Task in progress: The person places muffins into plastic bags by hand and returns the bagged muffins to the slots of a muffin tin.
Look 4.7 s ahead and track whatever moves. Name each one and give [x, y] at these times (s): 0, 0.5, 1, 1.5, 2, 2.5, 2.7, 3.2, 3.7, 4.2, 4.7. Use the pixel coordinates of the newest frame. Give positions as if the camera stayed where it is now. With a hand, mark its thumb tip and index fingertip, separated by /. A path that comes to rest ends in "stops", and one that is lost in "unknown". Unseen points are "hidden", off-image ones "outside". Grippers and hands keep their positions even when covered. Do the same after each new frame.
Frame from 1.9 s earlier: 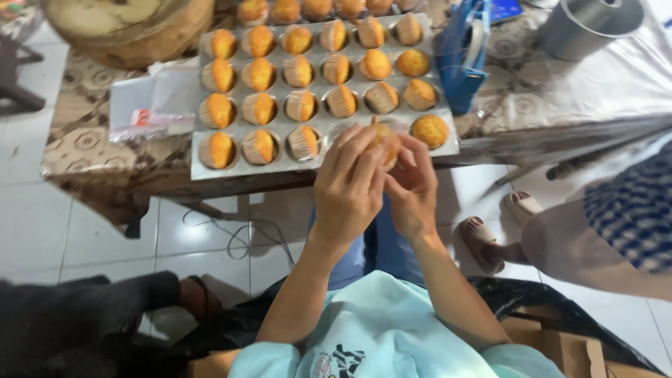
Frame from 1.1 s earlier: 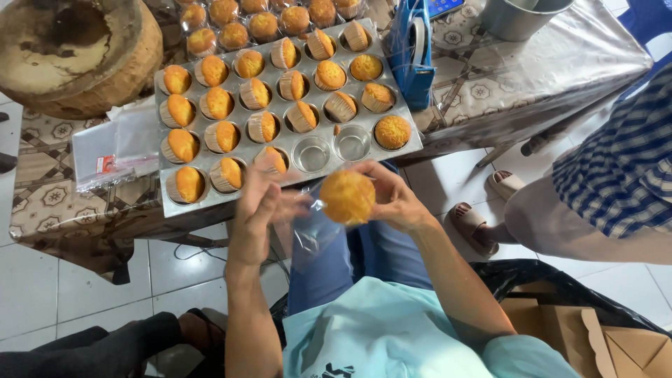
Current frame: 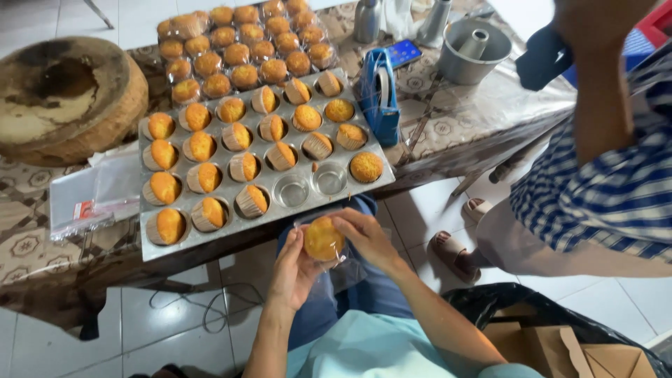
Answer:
muffin in a clear plastic bag: [323, 240] [326, 247] [332, 252] [332, 252] [330, 254] [323, 257] [324, 256] [326, 247] [329, 265] [325, 284] [326, 300]
left hand: [299, 231]/[309, 227] [300, 230]/[310, 232] [306, 230]/[317, 230] [314, 227]/[321, 232] [313, 229]/[321, 234] [305, 235]/[312, 237] [305, 234]/[313, 236] [303, 226]/[311, 225] [310, 237]/[317, 239] [292, 251]/[307, 258] [320, 280]/[319, 285]
right hand: [329, 219]/[320, 217] [338, 216]/[329, 227] [342, 218]/[340, 229] [355, 218]/[350, 225] [622, 20]/outside [568, 0]/outside outside [444, 143]/[435, 120] [351, 264]/[329, 243] [339, 286]/[319, 271] [343, 305]/[323, 294]

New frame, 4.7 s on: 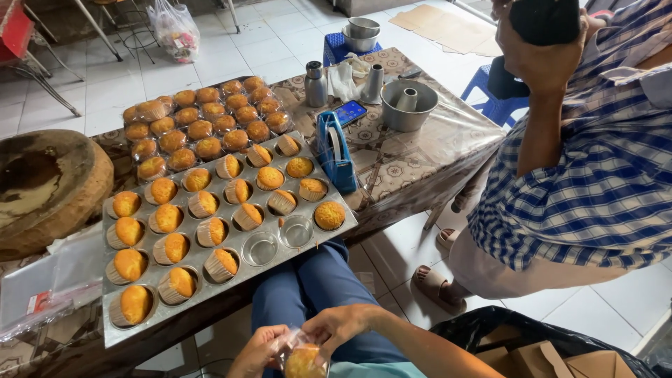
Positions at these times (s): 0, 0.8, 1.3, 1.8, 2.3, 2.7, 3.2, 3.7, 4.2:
muffin in a clear plastic bag: [304, 361] [293, 362] [296, 331] [299, 335] [298, 325] [298, 330] [301, 328] [302, 329] [296, 336]
left hand: [297, 340]/[297, 346] [279, 321]/[288, 327] [282, 312]/[286, 314] [280, 310]/[287, 314] [278, 302]/[286, 303] [279, 306]/[287, 303] [285, 312]/[290, 309] [286, 317]/[287, 313] [277, 318]/[281, 320]
right hand: [320, 363]/[300, 354] [296, 368]/[283, 344] [301, 333]/[291, 318] [305, 339]/[293, 321] [305, 330]/[291, 311] [304, 335]/[289, 317] [307, 331]/[290, 313] [307, 332]/[287, 314] [303, 340]/[283, 322]

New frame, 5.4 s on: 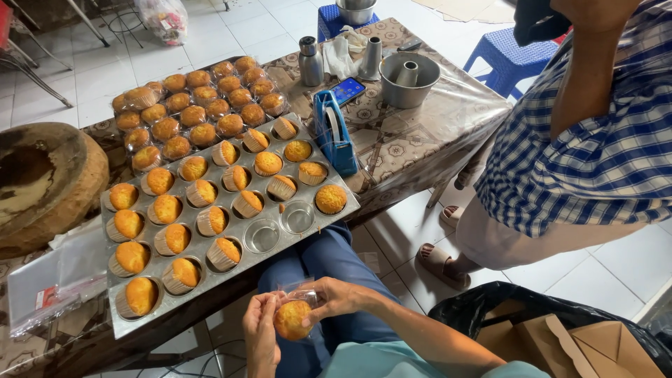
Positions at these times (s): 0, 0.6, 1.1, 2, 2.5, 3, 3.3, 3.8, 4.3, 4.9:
muffin in a clear plastic bag: [294, 318] [293, 316] [292, 270] [286, 269] [308, 290] [329, 288] [328, 287] [326, 286] [320, 282] [324, 276]
smartphone in a black strap mount: [540, 19] [540, 19] [540, 19] [540, 19] [540, 19] [540, 19] [540, 19] [540, 19] [540, 19] [391, 107]
left hand: [273, 296]/[277, 300] [271, 293]/[275, 297] [313, 289]/[280, 262] [287, 282]/[265, 254] [303, 298]/[300, 272] [319, 290]/[329, 269] [318, 288]/[333, 268] [314, 292]/[331, 268] [307, 285]/[327, 267] [310, 278]/[329, 263]
right hand: [304, 323]/[283, 303] [304, 321]/[283, 301] [291, 281]/[288, 260] [292, 253]/[279, 229] [324, 229]/[317, 228] [375, 210]/[367, 199] [453, 88]/[467, 63] [419, 104]/[435, 44] [410, 137]/[428, 95] [429, 127]/[434, 111]

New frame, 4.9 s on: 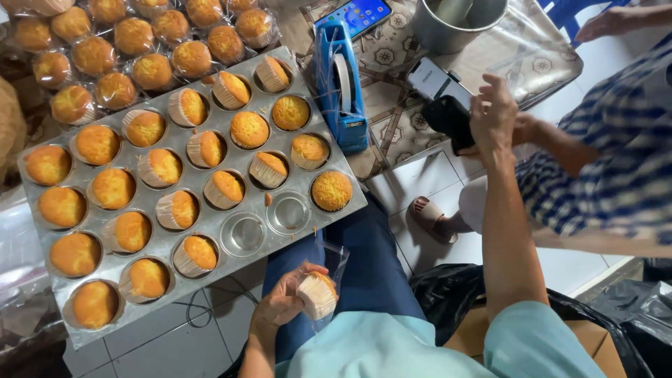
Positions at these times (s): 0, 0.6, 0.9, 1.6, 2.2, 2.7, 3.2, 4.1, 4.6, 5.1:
right hand: [472, 98]/[486, 75] [429, 123]/[448, 117] [419, 129]/[445, 115] [471, 152]/[469, 121] [475, 148]/[483, 115] [474, 149]/[472, 121] [460, 125]/[455, 119] [448, 134]/[478, 111] [438, 131]/[482, 93] [436, 134]/[468, 106]

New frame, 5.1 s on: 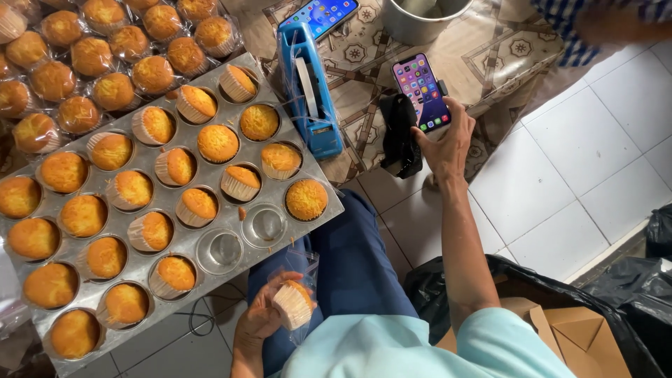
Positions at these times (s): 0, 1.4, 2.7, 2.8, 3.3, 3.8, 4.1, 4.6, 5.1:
right hand: [414, 131]/[442, 100] [417, 130]/[445, 99] [417, 135]/[446, 113] [422, 135]/[446, 116] [445, 129]/[441, 124] [438, 113]/[432, 106] [457, 89]/[450, 66] [453, 117]/[441, 102] [443, 116]/[432, 95]

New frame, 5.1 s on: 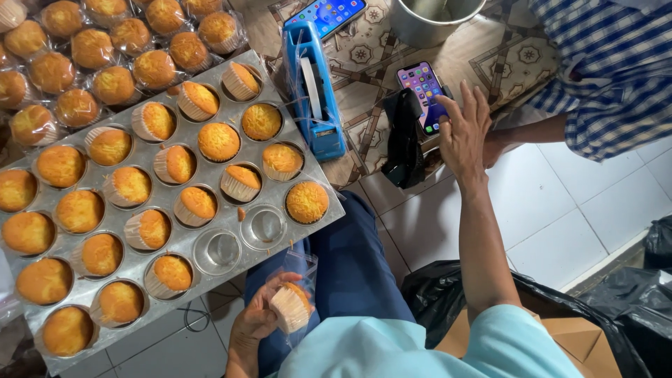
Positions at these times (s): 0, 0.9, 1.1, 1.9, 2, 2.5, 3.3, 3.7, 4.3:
right hand: [448, 121]/[438, 100] [418, 133]/[463, 100] [416, 135]/[459, 108] [419, 141]/[453, 127] [419, 141]/[452, 129] [421, 142]/[450, 133] [423, 145]/[450, 131] [424, 145]/[448, 130] [432, 149]/[449, 116]

